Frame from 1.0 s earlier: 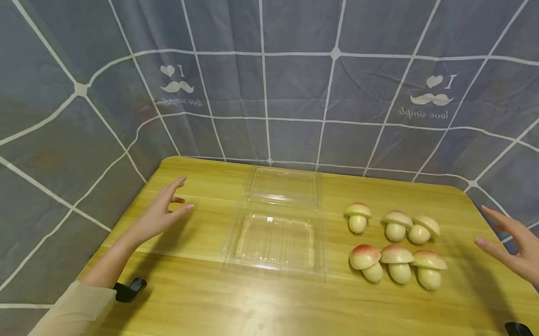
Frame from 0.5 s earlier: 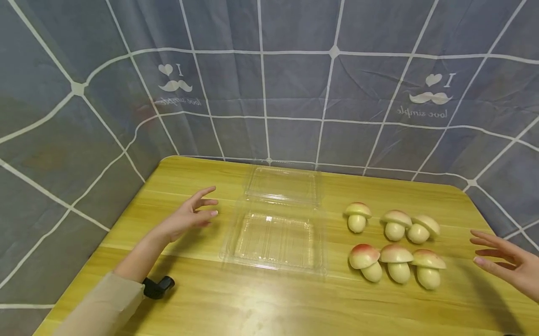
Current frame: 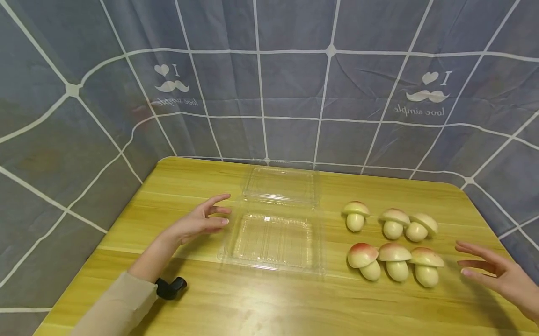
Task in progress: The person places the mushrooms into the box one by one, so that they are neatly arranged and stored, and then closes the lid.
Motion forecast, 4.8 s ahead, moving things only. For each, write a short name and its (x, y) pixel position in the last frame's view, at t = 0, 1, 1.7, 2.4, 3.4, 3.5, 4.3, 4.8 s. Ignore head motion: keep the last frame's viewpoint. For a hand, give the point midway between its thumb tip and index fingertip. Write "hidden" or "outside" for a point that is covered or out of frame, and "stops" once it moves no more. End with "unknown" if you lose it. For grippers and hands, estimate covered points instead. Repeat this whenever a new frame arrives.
cream toy mushroom with pink-tinged cap: (426, 265) (426, 265) (426, 265) (427, 266) (433, 259) (434, 258) (432, 249) (424, 243)
right hand: (457, 255) (435, 264) (429, 262) (430, 262) (439, 255) (440, 253) (437, 245) (429, 239)

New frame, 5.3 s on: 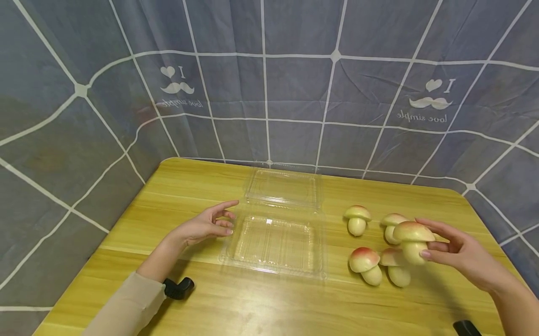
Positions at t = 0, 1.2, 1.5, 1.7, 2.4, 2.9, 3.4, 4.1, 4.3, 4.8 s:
cream toy mushroom with pink-tinged cap: (413, 240) (376, 206) (362, 199) (353, 196) (305, 192) (281, 198) (265, 205) (254, 220) stops
right hand: (419, 236) (379, 202) (363, 195) (352, 192) (304, 189) (278, 196) (262, 202) (249, 217) (249, 218) (249, 222)

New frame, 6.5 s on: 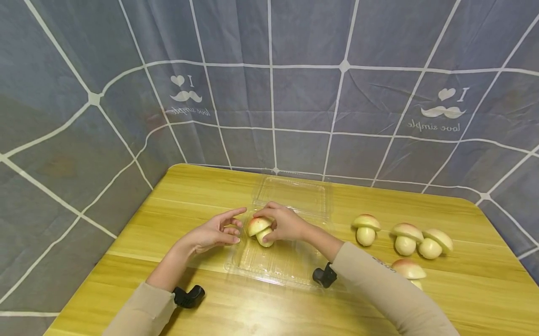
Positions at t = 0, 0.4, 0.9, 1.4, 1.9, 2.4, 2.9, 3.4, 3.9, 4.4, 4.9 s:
right hand: (255, 229) (256, 228) (260, 227) (272, 220) (301, 210) (341, 208) (378, 213) (414, 232) (428, 255) (430, 272) (425, 277)

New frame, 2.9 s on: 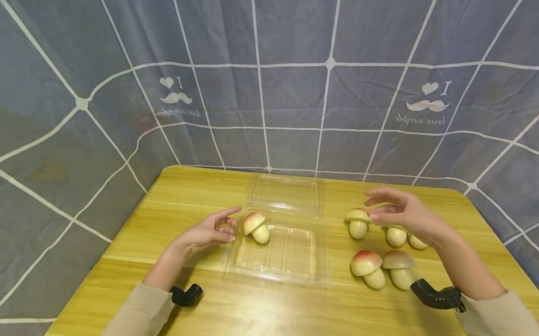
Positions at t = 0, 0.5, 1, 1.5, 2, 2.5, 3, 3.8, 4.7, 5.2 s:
cream toy mushroom with pink-tinged cap: (400, 267) (400, 267) (400, 267) (400, 267) (400, 267) (400, 267) (398, 270) (398, 271) (406, 256) (390, 242)
right hand: (367, 206) (402, 223) (417, 244) (419, 261) (415, 267) (408, 268) (402, 264) (400, 264) (411, 250) (393, 235)

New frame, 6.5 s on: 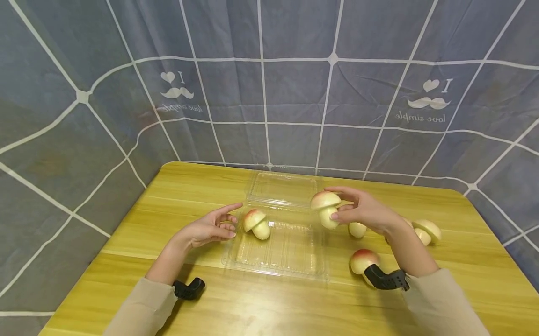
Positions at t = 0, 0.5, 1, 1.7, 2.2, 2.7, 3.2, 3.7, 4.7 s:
cream toy mushroom with pink-tinged cap: (327, 208) (299, 208) (285, 215) (281, 219) (279, 223) stops
right hand: (325, 204) (297, 206) (281, 212) (278, 215) (275, 220) stops

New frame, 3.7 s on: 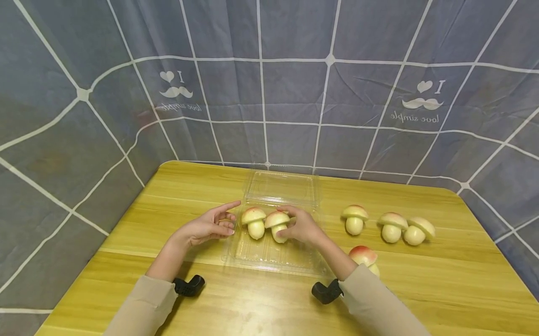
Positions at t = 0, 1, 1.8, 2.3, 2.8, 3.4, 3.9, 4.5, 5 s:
right hand: (273, 223) (275, 220) (285, 217) (302, 213) (337, 215) (370, 240) (371, 254) (367, 258) (365, 258)

